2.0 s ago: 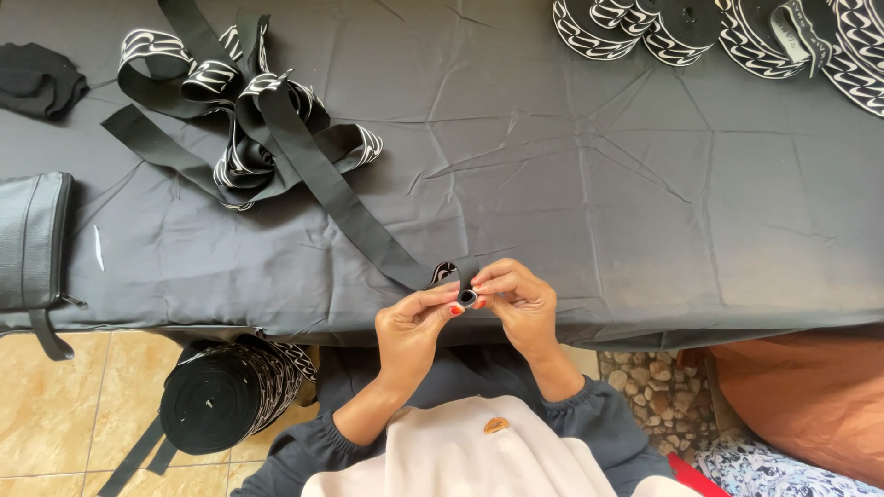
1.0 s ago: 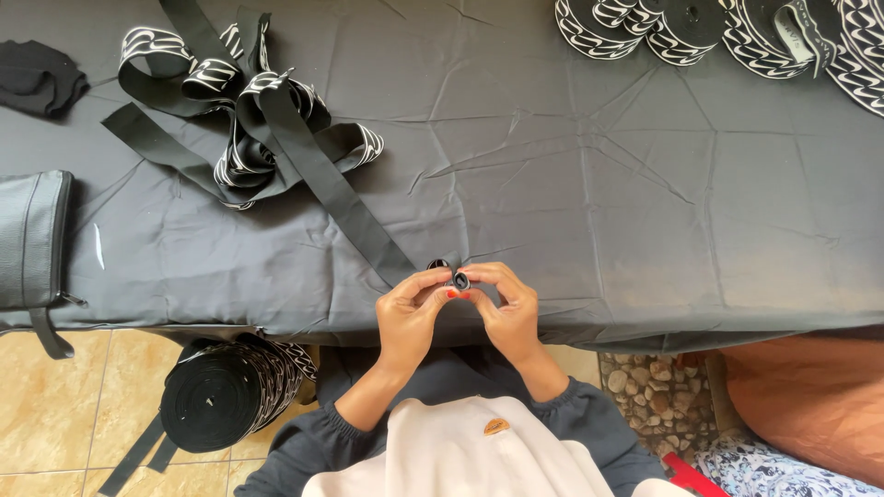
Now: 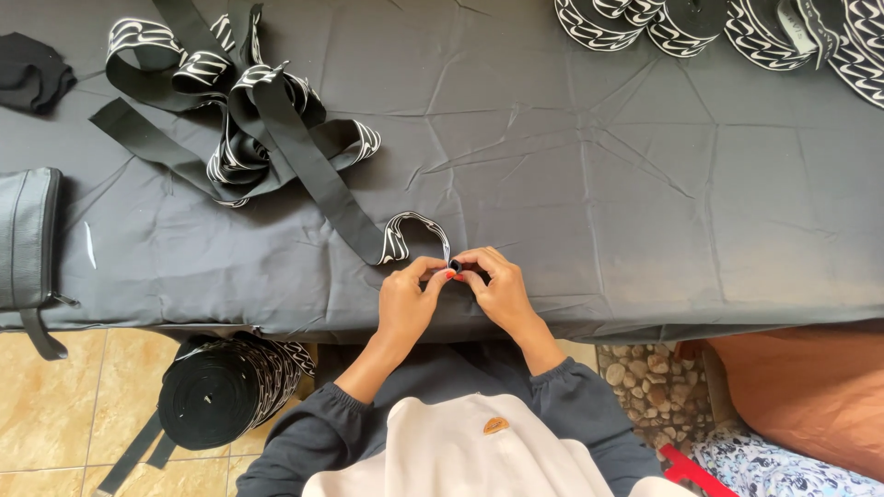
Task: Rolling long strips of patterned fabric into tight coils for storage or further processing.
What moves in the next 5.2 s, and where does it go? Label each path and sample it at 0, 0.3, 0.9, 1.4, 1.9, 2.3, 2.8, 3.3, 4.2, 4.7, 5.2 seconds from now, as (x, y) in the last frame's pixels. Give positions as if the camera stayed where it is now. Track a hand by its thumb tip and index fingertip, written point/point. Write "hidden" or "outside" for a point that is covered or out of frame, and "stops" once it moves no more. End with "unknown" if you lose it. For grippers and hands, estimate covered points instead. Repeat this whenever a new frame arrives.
right hand: (456, 271)/(457, 263) (455, 273)/(455, 263) (458, 274)/(456, 264) (450, 279)/(461, 265) (451, 276)/(455, 264) (458, 274)/(466, 257) (459, 275)/(468, 254) (452, 280)/(469, 259) (453, 281)/(468, 263) (460, 279)/(477, 262) (451, 283)/(469, 268)

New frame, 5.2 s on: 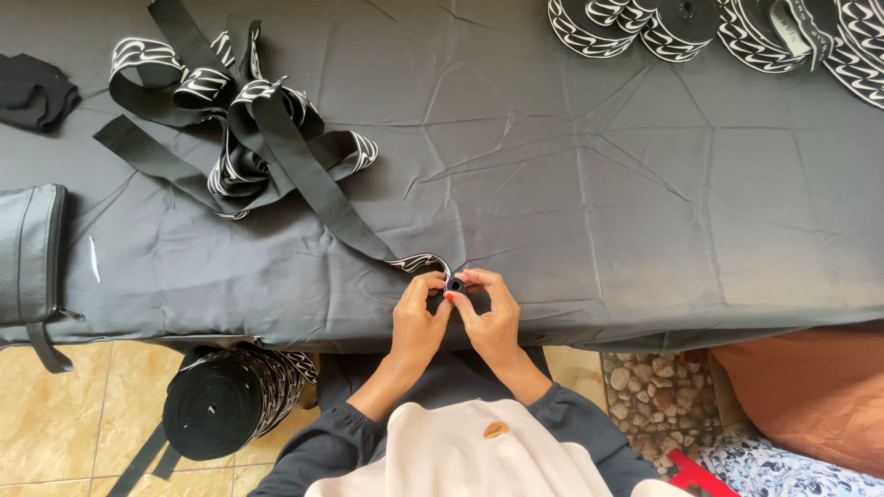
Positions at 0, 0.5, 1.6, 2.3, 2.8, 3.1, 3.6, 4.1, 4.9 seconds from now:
right hand: (448, 289)/(466, 274) (449, 293)/(470, 272) (451, 286)/(468, 270) (450, 307)/(450, 266) (453, 310)/(459, 267) (443, 295)/(475, 254) (450, 291)/(459, 262) (462, 288)/(477, 262) (450, 291)/(462, 267)

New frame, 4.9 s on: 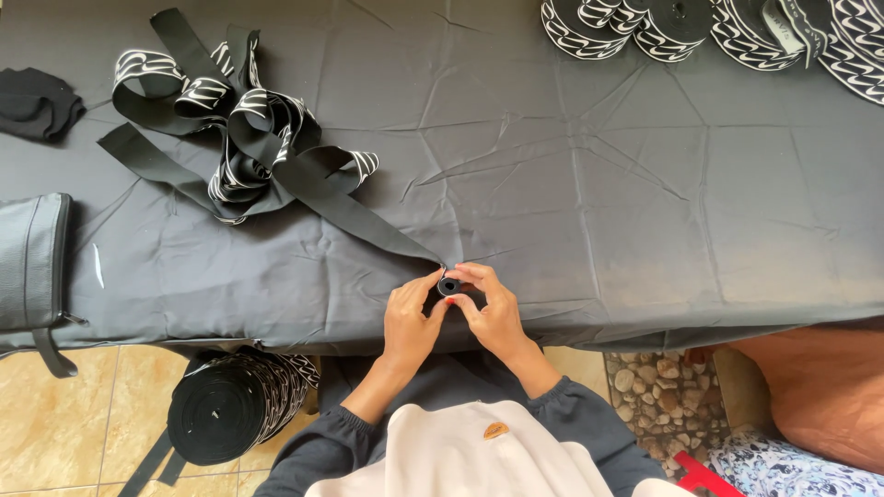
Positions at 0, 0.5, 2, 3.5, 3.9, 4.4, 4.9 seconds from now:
right hand: (448, 292)/(459, 268) (442, 299)/(462, 276) (453, 288)/(463, 269) (435, 329)/(431, 275) (466, 291)/(459, 275) (444, 293)/(457, 270) (449, 289)/(450, 269)

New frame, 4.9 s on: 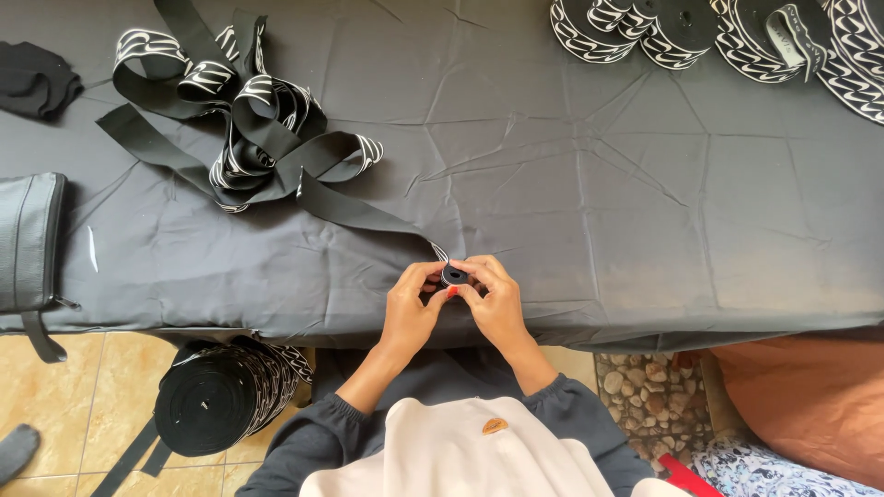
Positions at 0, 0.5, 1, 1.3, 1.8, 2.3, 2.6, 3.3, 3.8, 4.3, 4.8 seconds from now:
right hand: (450, 283)/(452, 263) (456, 284)/(464, 264) (453, 282)/(459, 258) (455, 285)/(456, 263) (459, 280)/(473, 252) (447, 284)/(466, 254) (450, 284)/(465, 255) (452, 283)/(460, 258) (442, 321)/(440, 267) (468, 281)/(472, 262) (448, 286)/(461, 263)

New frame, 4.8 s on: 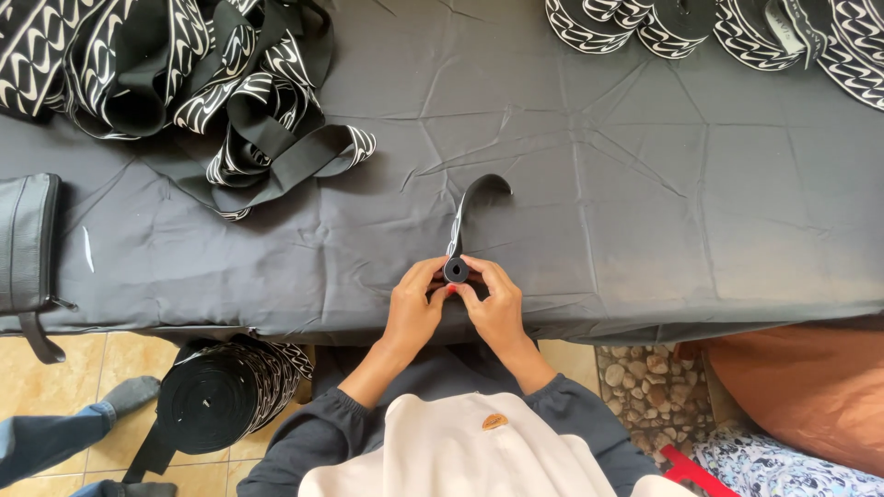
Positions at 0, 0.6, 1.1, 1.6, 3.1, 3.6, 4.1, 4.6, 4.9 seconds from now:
black and white patterned fabric strip: (456, 269) (452, 266) (448, 270) (449, 270) (449, 271) (444, 275) stops
right hand: (449, 283)/(462, 260) (460, 275)/(467, 259) (457, 276)/(457, 260) (448, 280)/(455, 256) (453, 282)/(469, 264) (451, 285)/(468, 269) (440, 287)/(467, 264) (425, 319)/(434, 266) (428, 318)/(439, 262)

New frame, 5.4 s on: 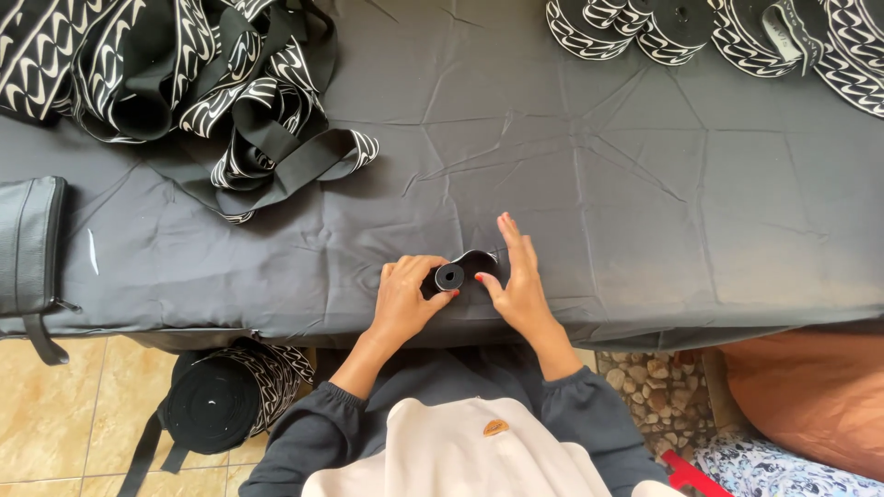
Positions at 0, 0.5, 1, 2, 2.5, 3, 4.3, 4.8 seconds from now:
right hand: (475, 273)/(497, 223) (475, 273)/(466, 267) (467, 287)/(462, 271) (457, 302)/(455, 257) (462, 302)/(457, 264) (440, 306)/(461, 263) (449, 305)/(453, 270) (428, 324)/(438, 266)

